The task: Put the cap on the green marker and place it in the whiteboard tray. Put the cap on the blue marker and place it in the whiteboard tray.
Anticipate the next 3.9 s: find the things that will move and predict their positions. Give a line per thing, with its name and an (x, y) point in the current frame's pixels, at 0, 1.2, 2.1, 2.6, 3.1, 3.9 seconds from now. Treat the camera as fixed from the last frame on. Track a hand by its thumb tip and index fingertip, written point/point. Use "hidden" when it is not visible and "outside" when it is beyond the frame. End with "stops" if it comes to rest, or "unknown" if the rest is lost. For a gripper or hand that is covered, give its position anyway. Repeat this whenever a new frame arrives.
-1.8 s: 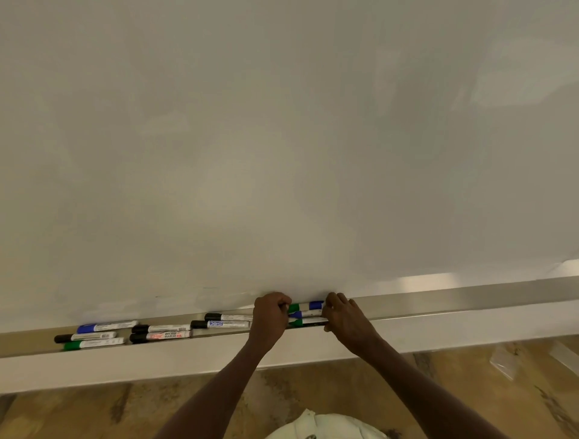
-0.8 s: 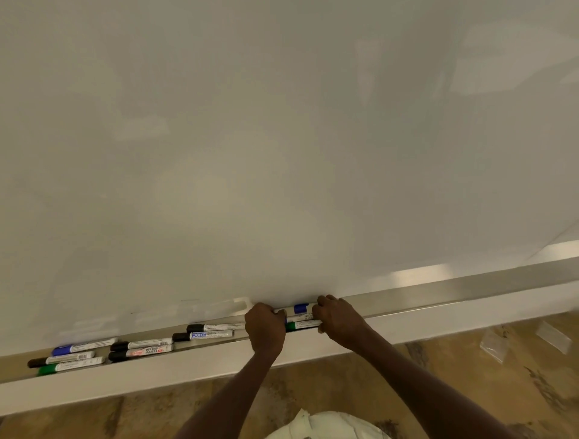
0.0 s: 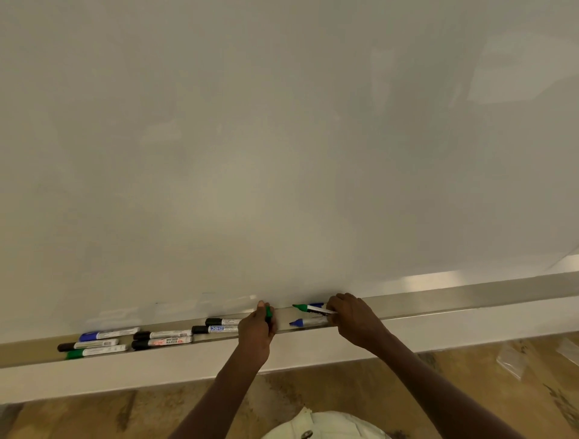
green marker with dark label: (315, 309) (274, 329) (264, 337) (269, 334) (257, 329) (258, 332)
green marker cap: (269, 314) (263, 314) (263, 308) (260, 315) (254, 315) (244, 317)
left hand: (264, 303)/(272, 307) (256, 303)/(262, 308) (260, 300)/(262, 303) (252, 315)/(254, 317) (236, 344)/(242, 345) (280, 324)/(280, 323)
right hand: (332, 314)/(330, 311) (299, 326)/(293, 317) (282, 315)/(280, 327) (302, 318)/(298, 312) (301, 312)/(297, 314) (328, 323)/(322, 317)

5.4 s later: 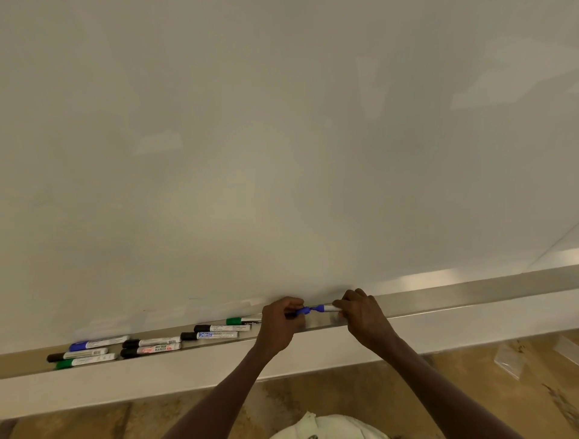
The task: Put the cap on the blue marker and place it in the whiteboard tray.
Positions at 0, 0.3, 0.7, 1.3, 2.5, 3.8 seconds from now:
green marker cap: (233, 321) (233, 321) (233, 321) (233, 321) (233, 321) (257, 319)
blue marker with white barrel: (329, 308) (315, 315) (272, 324) (218, 343) (111, 336) (26, 355)
blue marker cap: (302, 310) (303, 310) (292, 306) (272, 304) (219, 332) (185, 336)
left hand: (302, 317)/(302, 304) (298, 311)/(299, 302) (287, 301)/(289, 299) (267, 297)/(271, 294) (224, 331)/(227, 334) (190, 332)/(196, 336)
right hand: (344, 308)/(333, 301) (338, 311)/(327, 302) (312, 317)/(308, 306) (288, 308)/(280, 318) (248, 324)/(249, 328) (274, 322)/(271, 318)

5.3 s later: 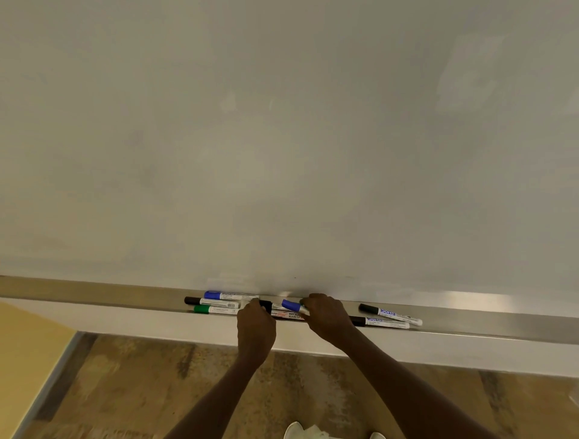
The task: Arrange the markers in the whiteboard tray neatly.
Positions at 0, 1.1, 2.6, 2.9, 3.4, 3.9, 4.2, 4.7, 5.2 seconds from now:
blue marker with white barrel: (299, 308) (361, 308) (306, 303) (291, 302) (251, 313) (289, 304) (320, 302) (302, 301) (253, 295)
blue marker cap: (290, 305) (351, 305) (299, 303) (283, 300) (244, 313) (282, 301) (313, 299) (293, 296) (244, 295)
green marker with white label: (218, 310) (218, 310) (218, 310) (218, 310) (216, 308) (245, 297) (276, 297) (302, 303) (302, 303)
black marker with white barrel: (274, 307) (334, 300) (379, 308) stops
black marker with red label: (284, 314) (308, 317) (297, 315) stops
left hand: (265, 307)/(265, 307) (284, 310)/(284, 312) (271, 307)/(275, 305) (213, 302)/(205, 291) (198, 307)/(185, 304) (228, 293)/(218, 283) (262, 297)/(257, 288) (222, 295)/(221, 285) (222, 313)/(220, 296)
right hand: (300, 312)/(301, 304) (367, 314)/(366, 306) (311, 307)/(311, 299) (295, 306)/(294, 303) (247, 319)/(252, 311) (289, 307)/(290, 304) (321, 305)/(324, 306) (312, 309)/(303, 299) (261, 298)/(259, 293)

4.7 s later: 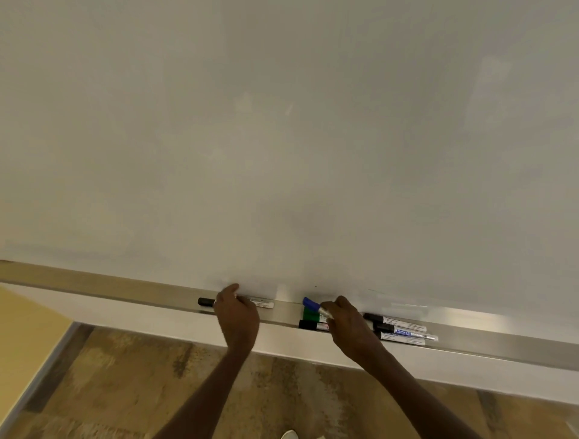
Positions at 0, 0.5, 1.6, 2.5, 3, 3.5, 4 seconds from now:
green marker with dark label: (318, 318) (318, 318) (318, 318) (318, 318) (318, 318) (341, 328) (334, 323)
blue marker with white barrel: (319, 310) (270, 301) (261, 303) (269, 304) (276, 304) (278, 306) (279, 307)
blue marker cap: (310, 304) (260, 299) (244, 300) (249, 300) (256, 300) (258, 302) (259, 305)
blue marker with printed label: (253, 302) (247, 308) (260, 311) (269, 311) (276, 311) (279, 313) (278, 315)
green marker with white label: (315, 311) (315, 311) (315, 311) (315, 311) (315, 311) (340, 320) (335, 316)
black marker with barcode label: (210, 302) (225, 311) (258, 316) (271, 319) (277, 319) stops
black marker with red label: (320, 326) (320, 326) (320, 326) (320, 326) (320, 326) (338, 333) (333, 330)
black marker with blue logo: (405, 332) (405, 332) (405, 332) (405, 332) (402, 330) (393, 332) (392, 333)
left hand: (239, 298)/(239, 288) (236, 317)/(234, 299) (230, 303)/(232, 300) (242, 305)/(243, 301) (251, 306)/(251, 300) (253, 307)/(253, 301) (253, 325)/(251, 310)
right hand: (330, 318)/(321, 308) (278, 304)/(276, 299) (284, 322)/(279, 311) (375, 323)/(369, 311) (439, 337)/(440, 329) (420, 333)/(421, 322) (416, 343)/(425, 326)

